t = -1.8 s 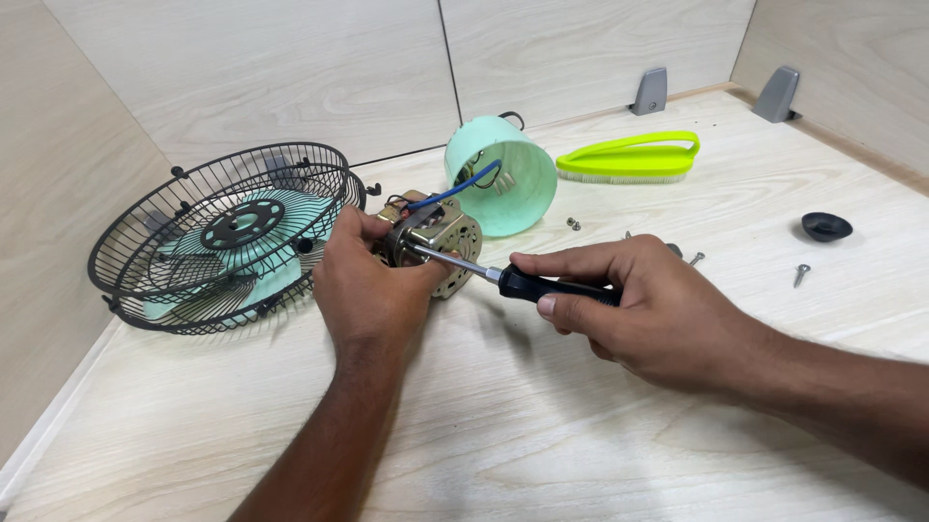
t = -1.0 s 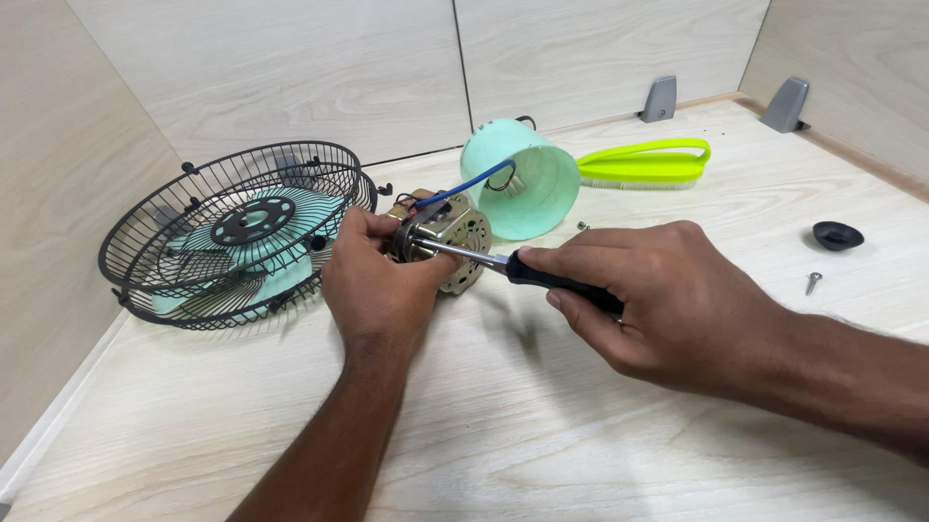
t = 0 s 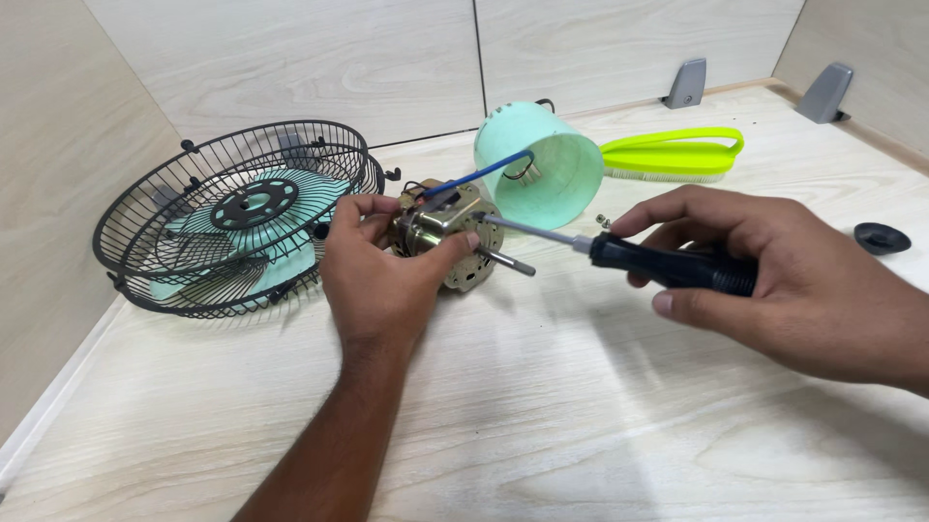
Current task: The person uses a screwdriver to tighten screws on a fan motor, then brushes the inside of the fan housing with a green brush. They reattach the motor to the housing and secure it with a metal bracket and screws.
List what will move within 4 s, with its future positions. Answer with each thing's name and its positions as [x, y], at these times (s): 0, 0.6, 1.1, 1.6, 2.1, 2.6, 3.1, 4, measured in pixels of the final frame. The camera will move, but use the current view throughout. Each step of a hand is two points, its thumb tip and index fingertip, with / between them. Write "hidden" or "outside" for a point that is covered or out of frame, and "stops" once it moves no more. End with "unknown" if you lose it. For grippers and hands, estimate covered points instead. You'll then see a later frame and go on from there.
black-handled screwdriver: [624, 255] [609, 280] [621, 270] stops
metal fan motor: [451, 235] [462, 253] stops
mint green motor housing: [537, 164] [537, 164] [537, 164] [495, 128] [499, 135] [497, 110] [496, 98] [487, 81]
lime green scrub brush: [671, 154] [671, 154] [671, 154] [625, 92] [514, 57] [560, 38] stops
left hand: [476, 233]/[404, 206] [431, 202]/[432, 229] [423, 207]/[398, 199] [509, 113]/[449, 94] [497, 139]/[467, 106] [466, 85]/[490, 102] [457, 41]/[476, 97] [452, 32]/[476, 66]
right hand: [659, 307]/[630, 244] [639, 335]/[602, 298] [651, 188]/[638, 111] [610, 112]/[620, 63] [519, 102]/[520, 26] [535, 67]/[543, 14] [530, 45]/[552, 18] [526, 71]/[566, 25]

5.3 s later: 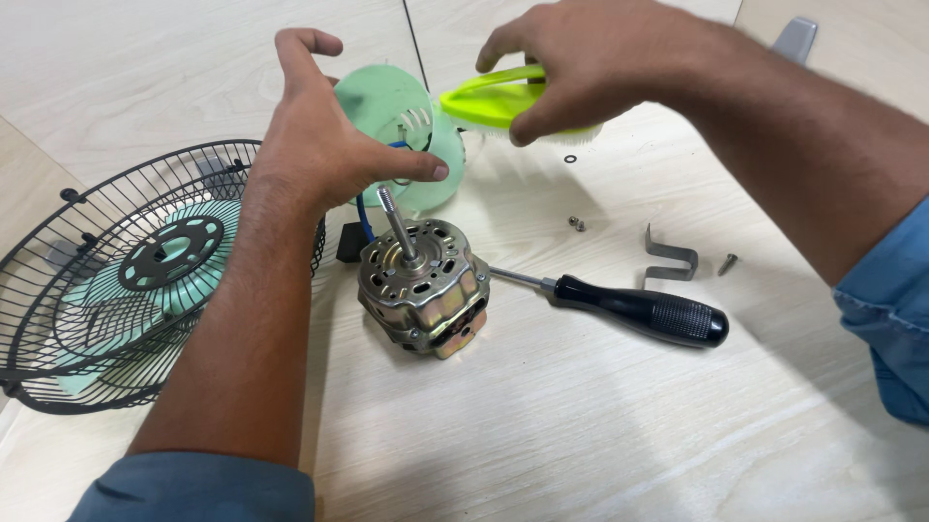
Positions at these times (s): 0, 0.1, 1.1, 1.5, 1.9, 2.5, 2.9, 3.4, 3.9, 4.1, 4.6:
mint green motor housing: [401, 136] [392, 123] [440, 151] [435, 120] [412, 115] [421, 117] [395, 119] [395, 117] [389, 98] [375, 94] [358, 122]
lime green scrub brush: [508, 103] [502, 71] [481, 185] [472, 165] [448, 191] [457, 174] [461, 145] [493, 115] [505, 145] [570, 123] [558, 145]
left hand: [437, 177]/[329, 42] [431, 175]/[342, 50] [424, 97]/[439, 147] [415, 73]/[431, 108] [408, 88]/[378, 107] [389, 74]/[382, 109] [345, 90]/[376, 113] [351, 66]/[364, 100] [349, 41]/[321, 82] [341, 27]/[317, 69] [346, 49]/[320, 85]
right hand: [519, 136]/[498, 46] [526, 107]/[530, 33] [503, 222]/[482, 152] [492, 205]/[471, 135] [458, 226]/[458, 182] [457, 202]/[460, 152] [481, 112]/[472, 135] [527, 95]/[495, 125] [562, 140]/[488, 127] [613, 124]/[566, 112] [553, 160]/[535, 133]

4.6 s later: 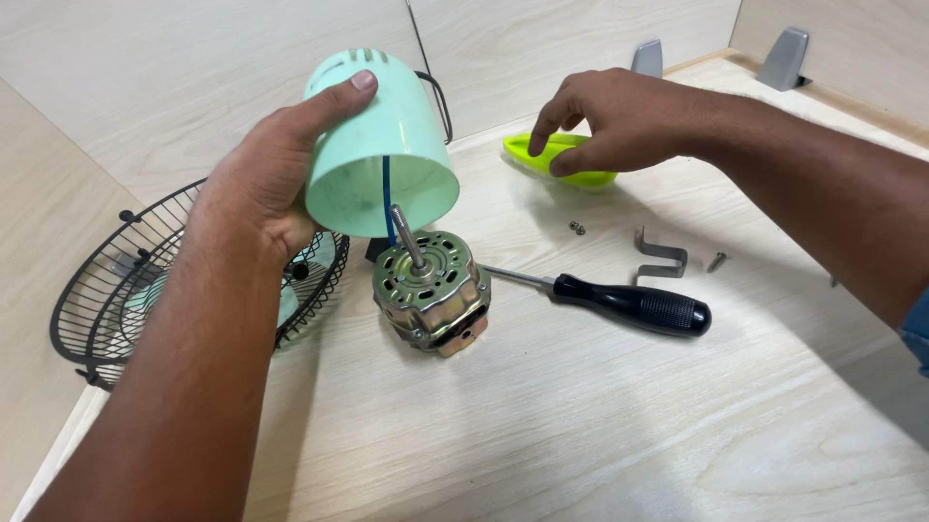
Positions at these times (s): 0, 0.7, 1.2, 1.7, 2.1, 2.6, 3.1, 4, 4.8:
metal fan motor: [431, 291] [424, 274] [448, 174] [449, 172] [468, 157] [462, 283] [431, 327] [407, 300] [398, 301]
mint green motor housing: [377, 145] [355, 149] [322, 124] [304, 152] [350, 167] [379, 216] stops
lime green scrub brush: [559, 160] [542, 181] stops
bent metal bracket: [660, 258] [660, 258] [660, 258] [660, 258] [660, 258] [660, 258] [660, 258] [561, 242] [415, 354]
left hand: [365, 84]/[346, 115] [330, 111]/[292, 150] [257, 82]/[277, 119] [277, 121]/[258, 160] [357, 148]/[266, 121] [419, 267]/[405, 181] [440, 380]/[390, 285] [389, 271]/[381, 252] [391, 265]/[386, 263]
right hand: [556, 174]/[540, 150] [426, 336]/[428, 228] [469, 115]/[424, 160] [470, 105]/[424, 153] [456, 85]/[435, 149] [442, 233]/[444, 261] [437, 272]/[439, 252] [591, 246]/[576, 230] [444, 318]/[445, 273]

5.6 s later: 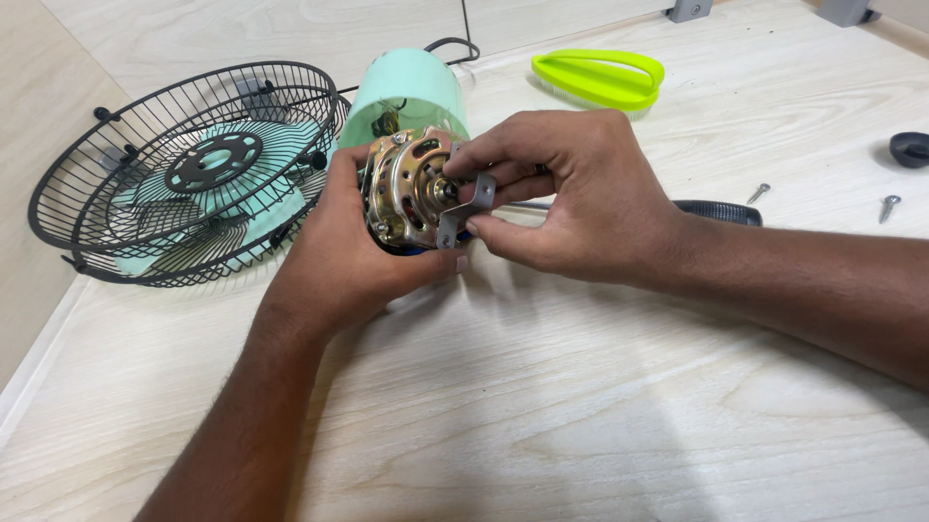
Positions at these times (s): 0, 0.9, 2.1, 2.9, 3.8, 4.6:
left hand: [456, 262]/[382, 153] [458, 235]/[391, 155] [467, 236]/[407, 147] [459, 236]/[405, 148] [455, 234]/[401, 147] [451, 234]/[403, 146]
right hand: [474, 222]/[458, 166] [470, 214]/[450, 166] [463, 224]/[463, 167] [461, 222]/[456, 169] [597, 157]/[595, 141] [478, 145]/[468, 125]

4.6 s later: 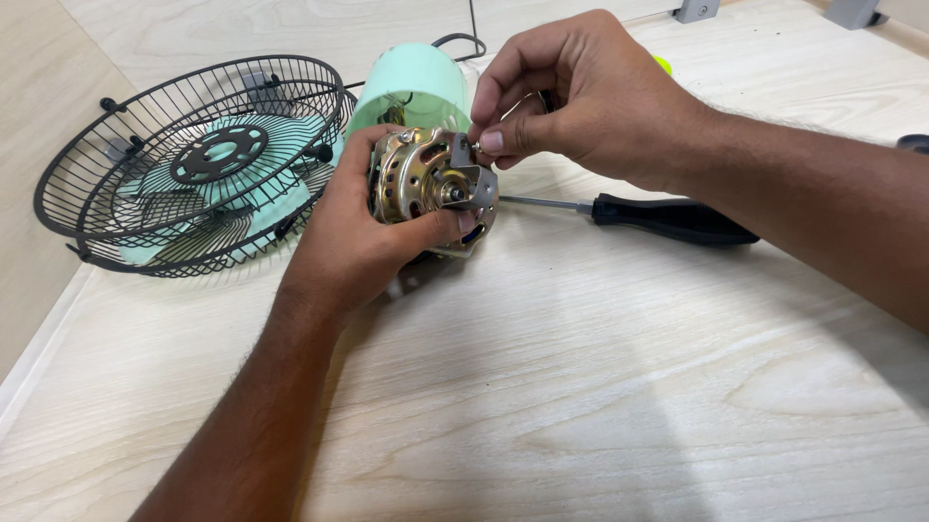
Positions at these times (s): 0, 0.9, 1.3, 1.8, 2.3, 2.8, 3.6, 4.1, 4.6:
black-handled screwdriver: [624, 212] [624, 212] [624, 212] [624, 212] [624, 212] [624, 212] [624, 212] [624, 212] [635, 192]
bent metal bracket: [476, 181] [478, 184] [479, 183] [481, 185] [482, 188] [489, 199] [508, 203] [503, 198] [502, 196]
left hand: [462, 227]/[414, 139] [466, 228]/[414, 139] [466, 227]/[412, 138] [464, 231]/[412, 137] [465, 231]/[411, 137] [470, 243]/[408, 139] [476, 187]/[389, 135] [471, 179]/[393, 133] [471, 177]/[393, 134]
right hand: [491, 138]/[482, 118] [482, 142]/[483, 114] [476, 143]/[469, 117] [478, 135]/[470, 130] [477, 146]/[474, 134] [475, 152]/[476, 143] [473, 161]/[477, 151] [535, 151]/[528, 144] [669, 221]/[663, 174]

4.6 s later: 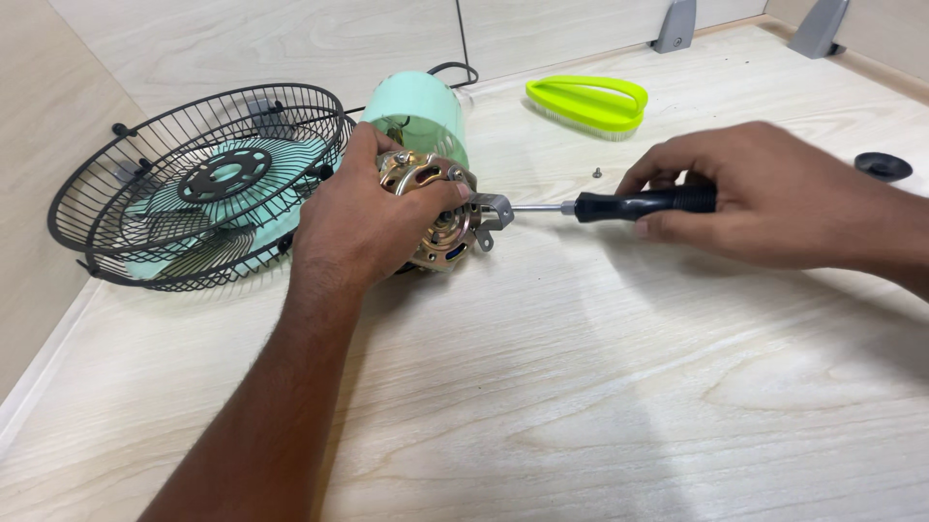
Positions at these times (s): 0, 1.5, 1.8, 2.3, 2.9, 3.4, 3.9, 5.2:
black-handled screwdriver: [613, 207] [651, 154] [652, 154] [655, 148] [639, 155] [641, 162] [638, 166] [655, 144]
right hand: [648, 234]/[641, 192] [696, 188]/[719, 108] [682, 171]/[695, 116] [686, 188]/[697, 118] [681, 173]/[702, 127] [678, 188]/[682, 123] [675, 199]/[687, 124] [683, 161]/[708, 86]

